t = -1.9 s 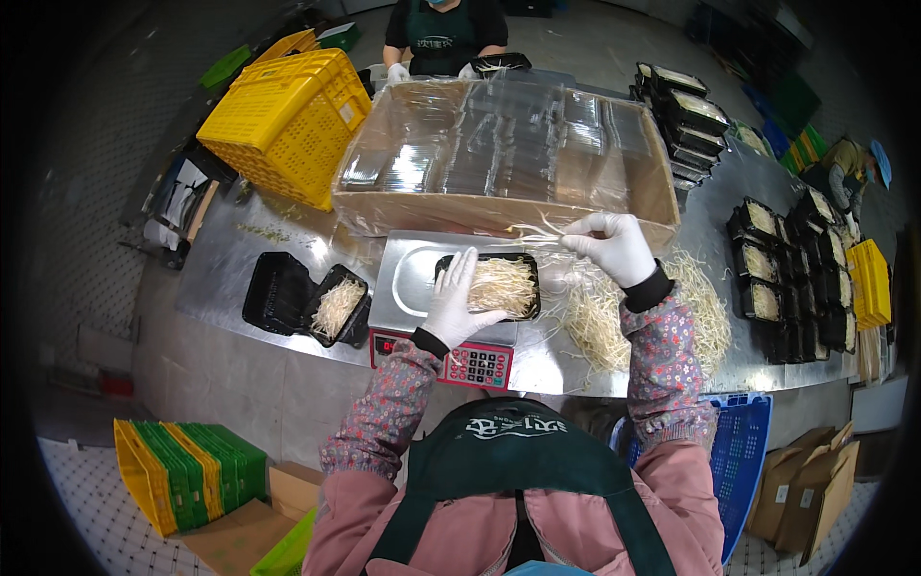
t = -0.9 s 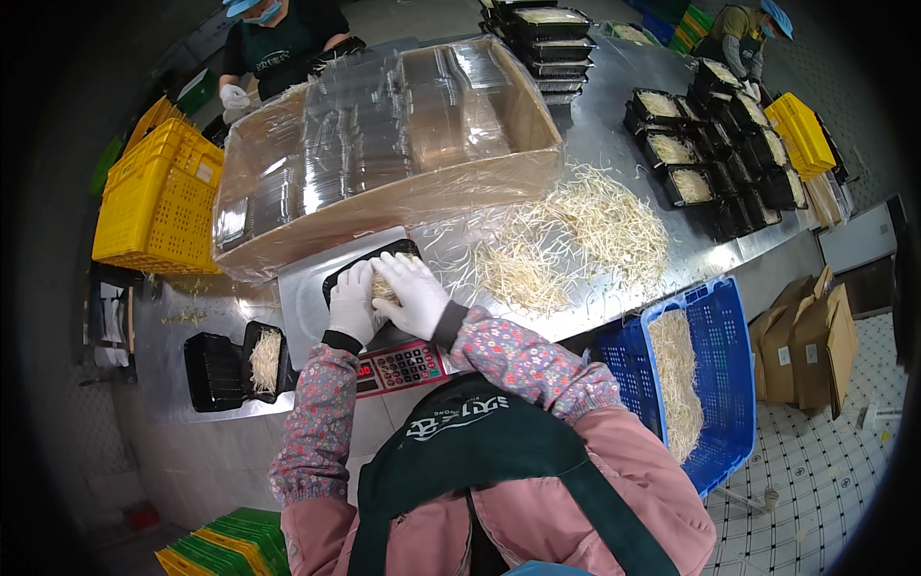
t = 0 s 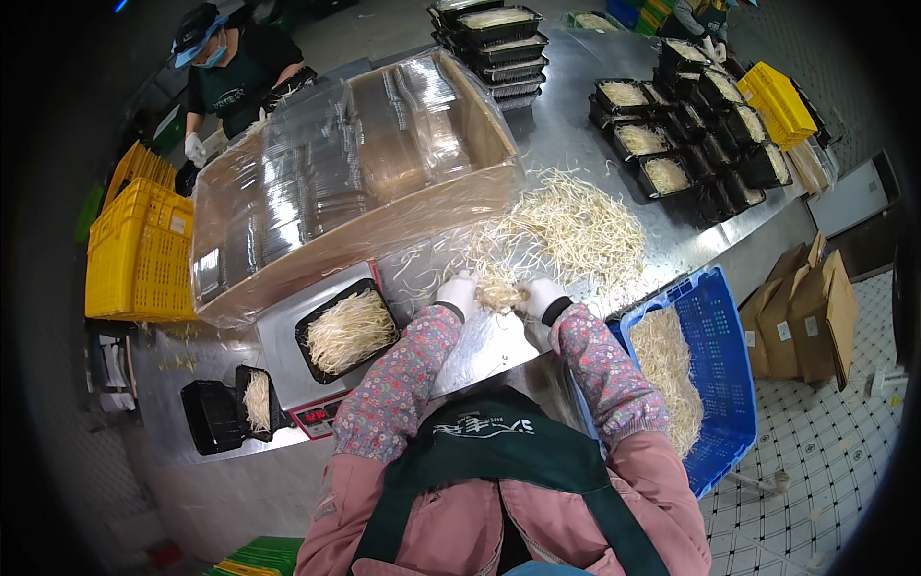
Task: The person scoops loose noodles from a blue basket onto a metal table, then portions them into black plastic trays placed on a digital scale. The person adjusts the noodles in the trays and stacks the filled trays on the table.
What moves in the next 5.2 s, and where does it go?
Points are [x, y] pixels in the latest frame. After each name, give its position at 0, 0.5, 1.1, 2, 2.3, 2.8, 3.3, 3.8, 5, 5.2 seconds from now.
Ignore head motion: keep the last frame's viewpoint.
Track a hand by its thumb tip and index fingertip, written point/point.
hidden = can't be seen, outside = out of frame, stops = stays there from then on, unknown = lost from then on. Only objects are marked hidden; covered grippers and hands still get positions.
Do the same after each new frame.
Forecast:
bunch of loose pale noodles: [498, 291] [497, 266] [501, 289] [496, 300] [485, 304] [495, 301] stops
left hand: [479, 302]/[480, 269] [463, 308]/[457, 288] [484, 318]/[473, 273] [472, 316]/[470, 294] [472, 352]/[470, 333] [414, 391]/[415, 374] [281, 373]/[274, 355] [264, 372]/[251, 355] [358, 350]/[328, 310] [337, 357]/[291, 317]
right hand: [519, 305]/[516, 283] [561, 266]/[563, 253] [528, 300]/[535, 258] [516, 289]/[517, 264] [500, 299]/[501, 280] [476, 267]/[479, 259] [353, 324]/[342, 305] [382, 306]/[362, 277] [428, 275]/[436, 264] [480, 266]/[485, 248]

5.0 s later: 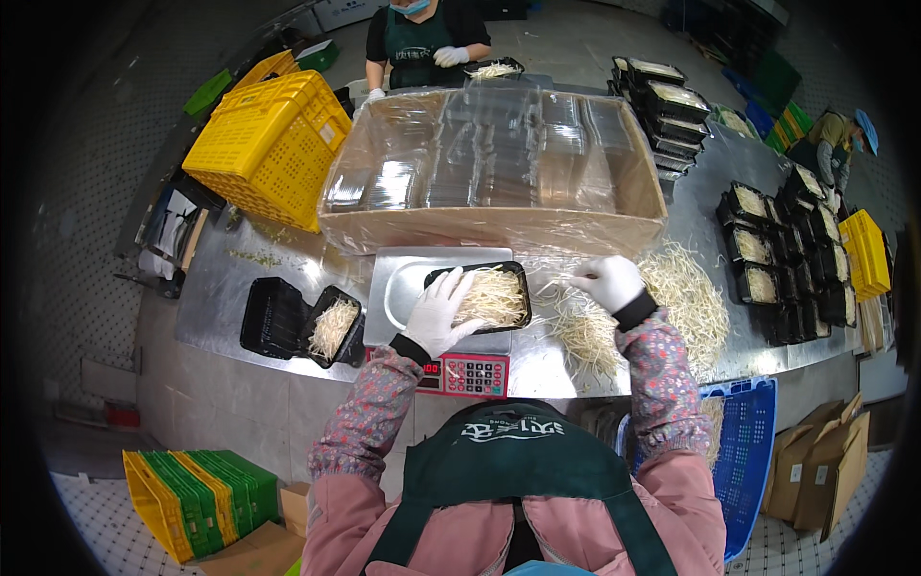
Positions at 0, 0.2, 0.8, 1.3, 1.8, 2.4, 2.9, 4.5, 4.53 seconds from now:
clear plastic lid: hidden hidden hidden [519, 142] [448, 253] [448, 259] [419, 257] [476, 299] [475, 302]
left hand: [476, 320]/[467, 273] [454, 317]/[432, 262] [498, 317]/[484, 278] [481, 307]/[466, 270] [366, 251]/[411, 254] [390, 251]/[403, 257] [334, 264]/[379, 265] [435, 280]/[436, 278] [432, 282]/[433, 279]
right hand: [570, 282]/[577, 277] [607, 295]/[615, 282] [474, 287]/[488, 260] [518, 177]/[519, 172] [489, 239]/[490, 236] [486, 248]/[487, 229] [457, 224]/[456, 220] [508, 264]/[513, 271] [509, 266]/[515, 272]

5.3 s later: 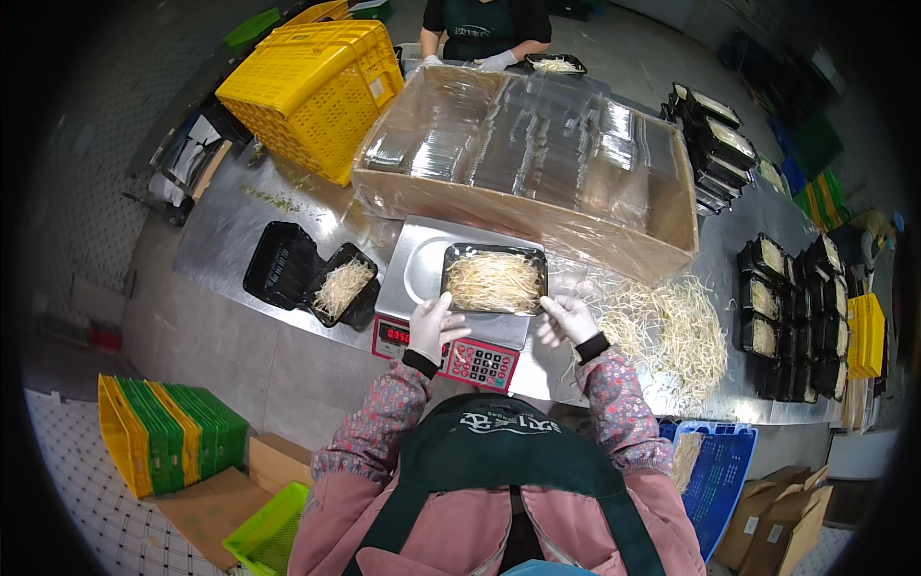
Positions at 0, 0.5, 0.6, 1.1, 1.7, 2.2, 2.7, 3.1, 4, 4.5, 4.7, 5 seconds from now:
black plastic tray full of noodles: [494, 279] [493, 280] [496, 280] [506, 288] [722, 344] [749, 380] [763, 377] stops
black plastic tray partly filled with noodles: [341, 284] [340, 286] [344, 283] [374, 258] [465, 268] [480, 274] stops
clear plastic lid: [494, 278] [494, 279] [497, 279] [507, 287] [723, 347] [749, 379] [763, 376] stops
bunch of loose pale noodles: [622, 331] [622, 331] [622, 331] [622, 331] [622, 331] [622, 331] [622, 331] [614, 345] [645, 344] stops
left hand: [447, 298]/[447, 304] [370, 307]/[360, 301] [359, 310]/[351, 299] [369, 305]/[367, 294] [455, 311]/[466, 294] [544, 318]/[555, 310] [566, 366]/[574, 319] [571, 374]/[598, 324] [648, 334]/[674, 306] [649, 316]/[666, 312] [647, 326]/[669, 306] [648, 320]/[664, 314]
right hand: [547, 300]/[555, 312] [452, 267]/[462, 235] [456, 255]/[468, 237] [537, 275]/[536, 270] [724, 378]/[722, 373] [740, 389]/[738, 398] [731, 364]/[749, 364] [600, 391]/[627, 338] [660, 362]/[684, 336] [689, 356]/[694, 345] [693, 358]/[716, 338] [706, 358]/[711, 351]

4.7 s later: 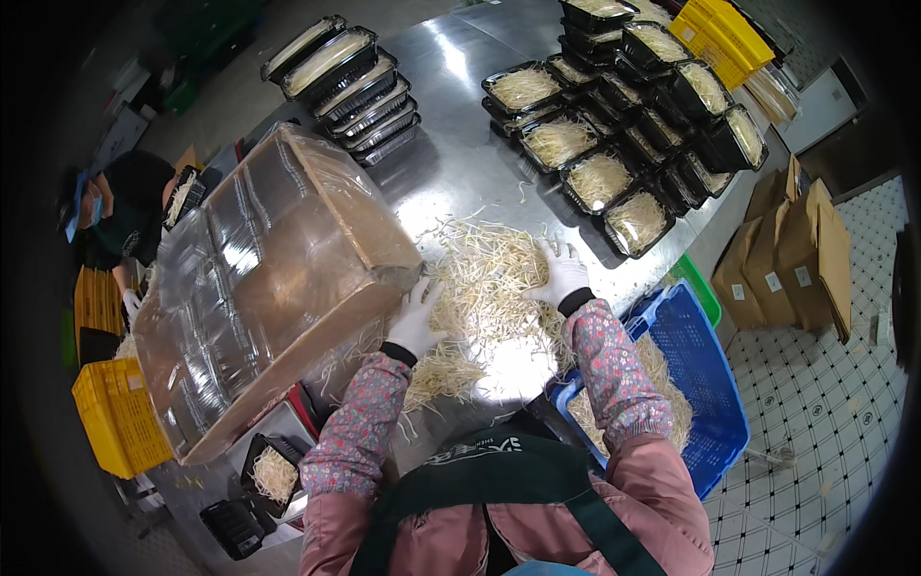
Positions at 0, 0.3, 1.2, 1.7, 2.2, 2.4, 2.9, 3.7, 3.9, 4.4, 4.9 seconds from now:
left hand: [442, 332]/[442, 290] [435, 328]/[444, 307] [406, 408]/[391, 385] [395, 416]/[383, 399] [392, 435]/[380, 419] [391, 433]/[380, 418] [404, 423]/[394, 409] [396, 443]/[387, 431] [398, 441]/[390, 429] unknown
right hand: [529, 292]/[536, 245] [543, 280]/[542, 266] [525, 253]/[529, 249] [678, 284]/[696, 270] [524, 268]/[522, 264] [575, 266]/[577, 260] [575, 270]/[579, 256] [536, 269]/[546, 268] [535, 266]/[541, 266] [591, 271]/[586, 269] [588, 255]/[586, 252]

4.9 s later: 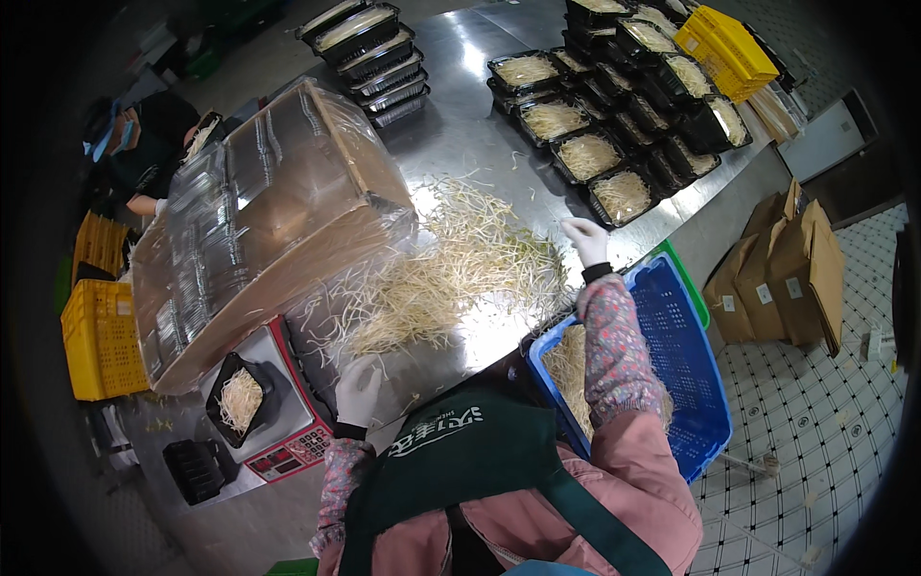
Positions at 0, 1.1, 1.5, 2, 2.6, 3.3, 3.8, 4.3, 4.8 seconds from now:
bunch of loose pale noodles: [403, 305] [403, 305] [402, 306] [389, 304] [355, 329] [375, 328] [379, 317] [371, 333] [370, 337]
left hand: [376, 373]/[372, 360] [389, 382]/[380, 362] [394, 390]/[363, 356] [395, 339]/[383, 308] [328, 341]/[317, 326] [361, 376]/[335, 358] [373, 325]/[377, 310] [358, 347]/[354, 334] [339, 369]/[336, 358]
right hand: [572, 222]/[570, 220] [521, 287]/[521, 261] [485, 253]/[499, 217] [426, 317]/[409, 281] [407, 326]/[397, 313] [421, 296]/[428, 259] [396, 310]/[398, 288] [464, 270]/[457, 257] [476, 266]/[470, 253]

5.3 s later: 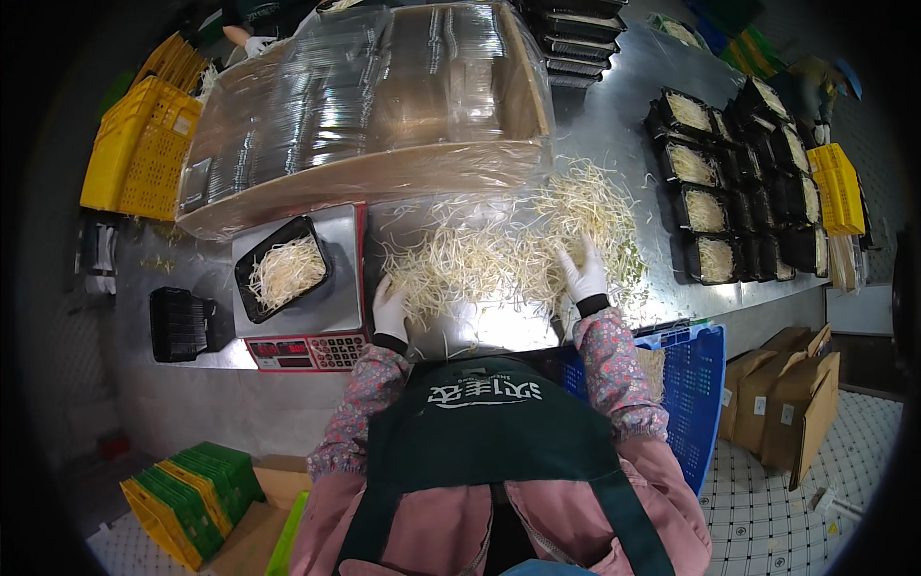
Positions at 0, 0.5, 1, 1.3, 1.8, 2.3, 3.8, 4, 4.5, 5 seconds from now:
bunch of loose pale noodles: [468, 268] [473, 249] [474, 261] [481, 244] [491, 262] [494, 271] [476, 273] [466, 278] [532, 239] [528, 244]
left hand: [406, 288]/[396, 272] [467, 287]/[472, 278] [456, 309]/[455, 236] [453, 264]/[451, 238] [465, 307]/[469, 270] [471, 302]/[485, 239] [455, 314]/[445, 294] [462, 308]/[460, 298] [442, 325]/[447, 315] [409, 343]/[414, 328]
right hand: [562, 255]/[584, 235] [496, 238]/[496, 206] [506, 301]/[492, 226] [514, 251]/[511, 226] [518, 261]/[521, 222] [515, 301]/[519, 240] [489, 275]/[513, 225] [474, 323]/[490, 247] [537, 247]/[524, 226] [552, 247]/[520, 227]

